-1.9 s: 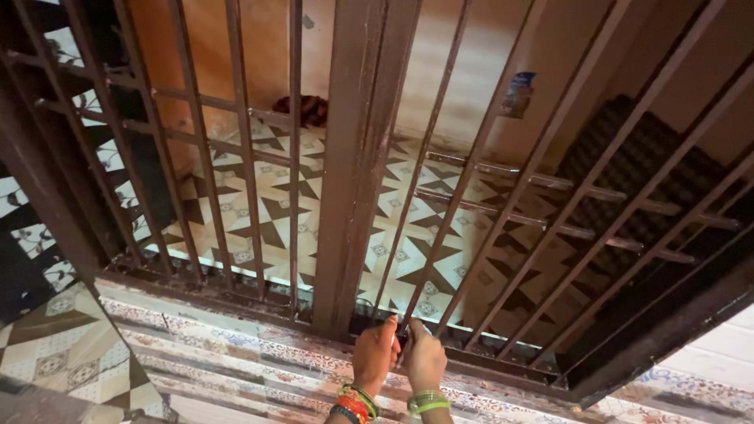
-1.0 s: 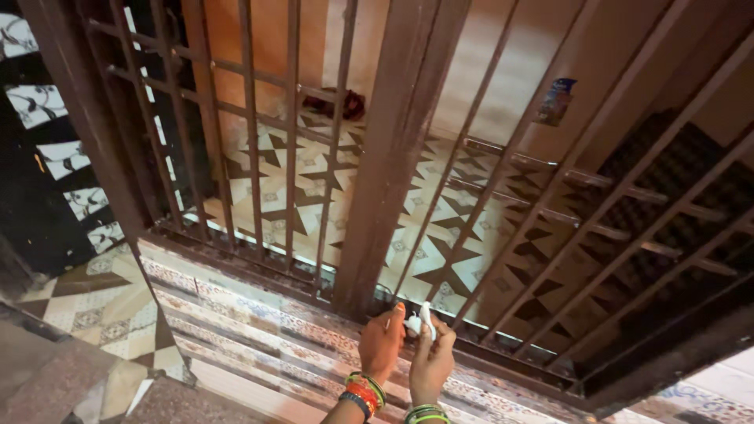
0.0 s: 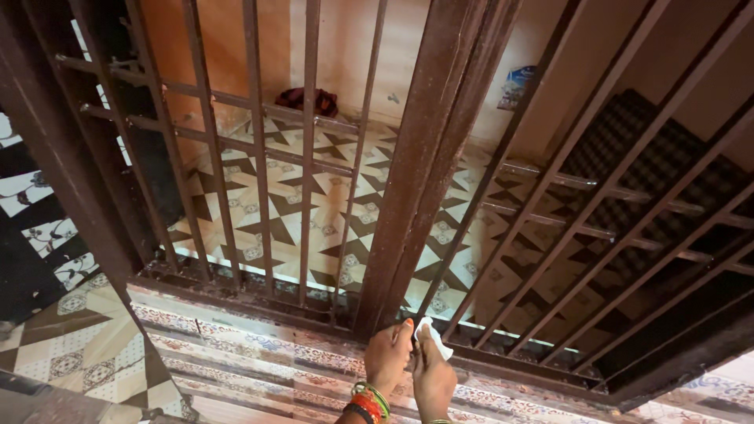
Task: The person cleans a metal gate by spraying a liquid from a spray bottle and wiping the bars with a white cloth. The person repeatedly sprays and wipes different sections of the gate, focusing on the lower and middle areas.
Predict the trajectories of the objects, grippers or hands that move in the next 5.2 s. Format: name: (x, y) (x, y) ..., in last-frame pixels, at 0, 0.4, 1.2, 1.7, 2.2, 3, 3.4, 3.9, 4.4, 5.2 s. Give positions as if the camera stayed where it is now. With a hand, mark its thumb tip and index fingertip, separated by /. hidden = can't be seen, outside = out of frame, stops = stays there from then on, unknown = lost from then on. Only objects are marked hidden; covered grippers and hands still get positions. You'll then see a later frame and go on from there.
white cloth: (430, 336) hidden hidden (437, 316) (401, 344) (374, 340) (385, 319) (391, 308) (405, 274) (376, 308)
small spray bottle: (396, 336) (395, 335) (390, 334) (379, 334) (356, 332) (344, 324) (343, 323) (339, 321) (350, 325) (319, 311)
left hand: (410, 321)/(409, 349) (408, 320)/(408, 348) (403, 320)/(400, 343) (392, 320)/(391, 348) (368, 316)/(367, 348) (356, 310)/(358, 337) (354, 310)/(353, 338) (351, 307)/(351, 335) (350, 304)/(351, 331) (330, 298)/(329, 326)
right hand: (417, 346)/(425, 325) (418, 330)/(421, 326) (420, 330)/(427, 330) (431, 330)/(438, 311) (389, 356)/(389, 337) (387, 327)/(392, 315) (402, 313)/(402, 307) (376, 322)/(382, 311) (390, 296)/(390, 283) (376, 332)/(370, 315)

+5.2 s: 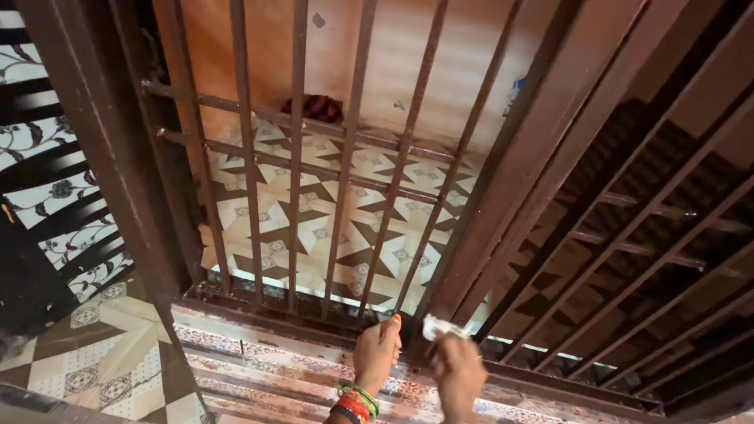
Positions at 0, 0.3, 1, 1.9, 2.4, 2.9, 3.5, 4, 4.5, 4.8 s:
white cloth: (442, 327) (471, 277) (433, 326) (431, 323) (427, 331) (464, 250) (402, 338) (408, 296) (402, 320) (407, 300)
small spray bottle: (386, 331) (390, 343) (386, 345) (377, 356) (371, 337) (367, 336) (359, 337) (358, 336) (362, 339) (356, 335)
left hand: (398, 317)/(396, 346) (398, 321)/(398, 348) (388, 321)/(387, 350) (371, 337)/(380, 362) (376, 314)/(380, 338) (377, 317)/(375, 347) (365, 320)/(365, 347) (368, 322)/(369, 349) (374, 324)/(379, 342) (367, 318)/(371, 341)
right hand: (443, 352)/(437, 335) (462, 296)/(466, 290) (430, 339)/(434, 336) (431, 343)/(430, 333) (416, 348)/(414, 331) (465, 287)/(455, 259) (393, 359)/(401, 338) (403, 299)/(417, 272) (401, 325)/(422, 301) (406, 299)/(419, 278)

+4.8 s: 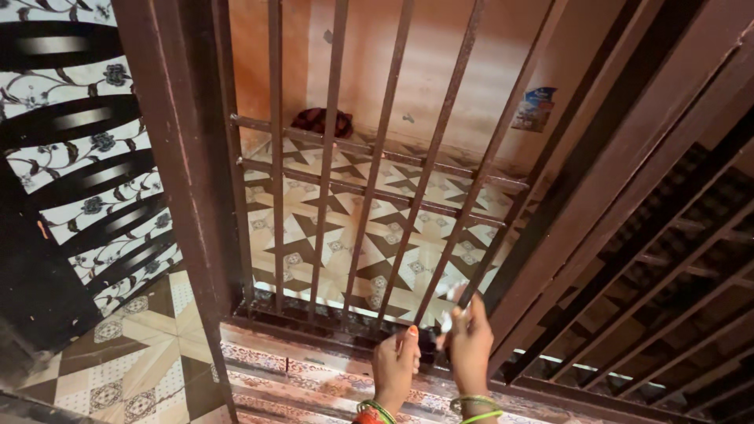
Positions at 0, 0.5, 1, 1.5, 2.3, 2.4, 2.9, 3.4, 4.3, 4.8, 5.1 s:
white cloth: (452, 311) (448, 327) (424, 340) (469, 278) (467, 294) (482, 271) (438, 337) (470, 293) (447, 300) (414, 341) (453, 284)
small spray bottle: (403, 346) (391, 351) (392, 352) (399, 352) (397, 344) (403, 344) (409, 338) (396, 337) (373, 339) stops
left hand: (414, 329)/(417, 352) (397, 333)/(400, 361) (400, 334)/(403, 360) (407, 334)/(409, 360) (406, 326)/(409, 352) (410, 326)/(415, 347) (416, 319)/(419, 345) (403, 317)/(406, 346) (368, 318)/(375, 347) (373, 321)/(378, 351) (373, 321)/(380, 352)
right hand: (452, 309)/(463, 289) (446, 330)/(465, 300) (430, 335)/(442, 339) (468, 279)/(488, 259) (465, 297)/(481, 282) (476, 283)/(498, 265) (434, 339)/(447, 340) (463, 305)/(471, 301) (439, 309)/(432, 310) (404, 345)/(403, 338) (439, 296)/(433, 294)

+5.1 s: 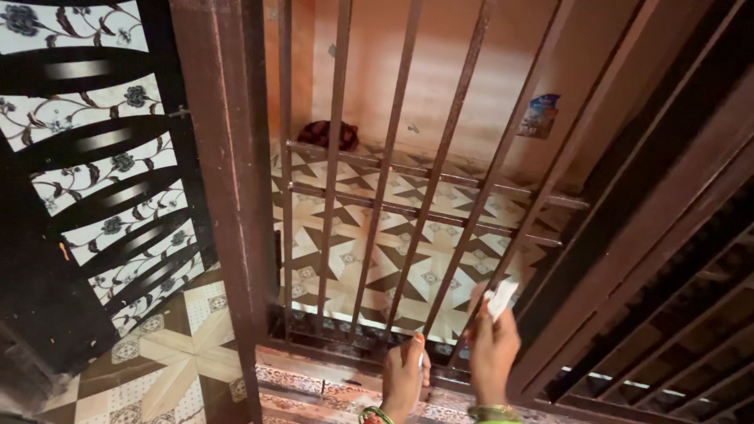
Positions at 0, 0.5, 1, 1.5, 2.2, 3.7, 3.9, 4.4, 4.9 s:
white cloth: (498, 297) (456, 354) (483, 299) (474, 327) (456, 345) (437, 335) (449, 362) (418, 330) (431, 330)
small spray bottle: (419, 358) (415, 358) (411, 348) (408, 355) (432, 359) (405, 356) (389, 361) (380, 356) (400, 340)
left hand: (417, 336)/(424, 367) (420, 339)/(422, 369) (412, 325)/(416, 355) (407, 335)/(411, 365) (428, 335)/(437, 364) (398, 333)/(407, 361) (383, 333)/(391, 362) (375, 333)/(384, 363) (405, 321)/(411, 337)
right hand: (484, 309)/(476, 308) (447, 358)/(450, 350) (470, 301)/(481, 302) (467, 328)/(470, 332) (453, 345)/(452, 343) (434, 337)/(436, 338) (435, 368)/(436, 353) (418, 330)/(406, 333) (424, 330)/(429, 328)

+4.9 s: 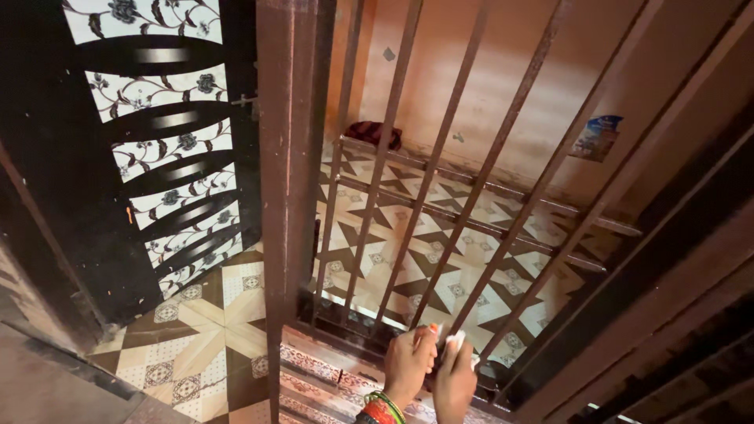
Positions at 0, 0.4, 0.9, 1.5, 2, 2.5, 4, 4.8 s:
white cloth: (457, 344) (487, 309) (449, 341) (448, 338) (487, 278) (448, 373) (424, 307) (426, 312)
small spray bottle: (425, 349) (423, 344) (418, 347) (415, 341) (409, 342) (400, 342) (386, 337) (393, 335)
left hand: (433, 330)/(437, 348) (433, 324)/(431, 353) (430, 331)/(428, 358) (427, 322)/(424, 347) (421, 326)/(419, 349) (410, 325)/(412, 350) (395, 319)/(397, 346) (401, 317)/(405, 340)
right hand: (451, 343)/(456, 341) (486, 329)/(483, 325) (450, 346)/(451, 338) (449, 344)/(449, 343) (485, 292)/(486, 282) (440, 380)/(440, 370) (428, 312)/(423, 319) (429, 318)/(429, 316)

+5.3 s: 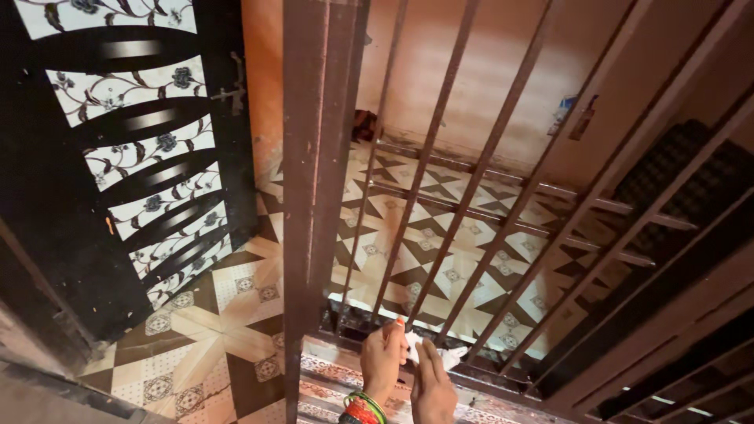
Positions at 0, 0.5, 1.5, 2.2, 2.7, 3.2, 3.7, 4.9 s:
white cloth: (431, 351) (416, 338) (429, 287) (399, 324) (416, 265) (391, 324) (405, 280) (393, 313)
small spray bottle: (394, 340) (369, 346) (362, 347) (385, 340) (383, 342) (368, 342) stops
left hand: (399, 323)/(405, 345) (376, 327)/(380, 354) (371, 330)/(372, 360) (388, 326)/(394, 345) (382, 320)/(390, 346) (372, 325)/(379, 350) (371, 319)/(377, 346) (365, 320)/(375, 346)
right hand: (417, 367)/(418, 345) (417, 332)/(409, 332) (430, 297)/(427, 288) (403, 334)/(401, 328) (423, 271)/(419, 275) (396, 327)/(396, 320) (411, 290)/(412, 282) (398, 321)/(397, 310)

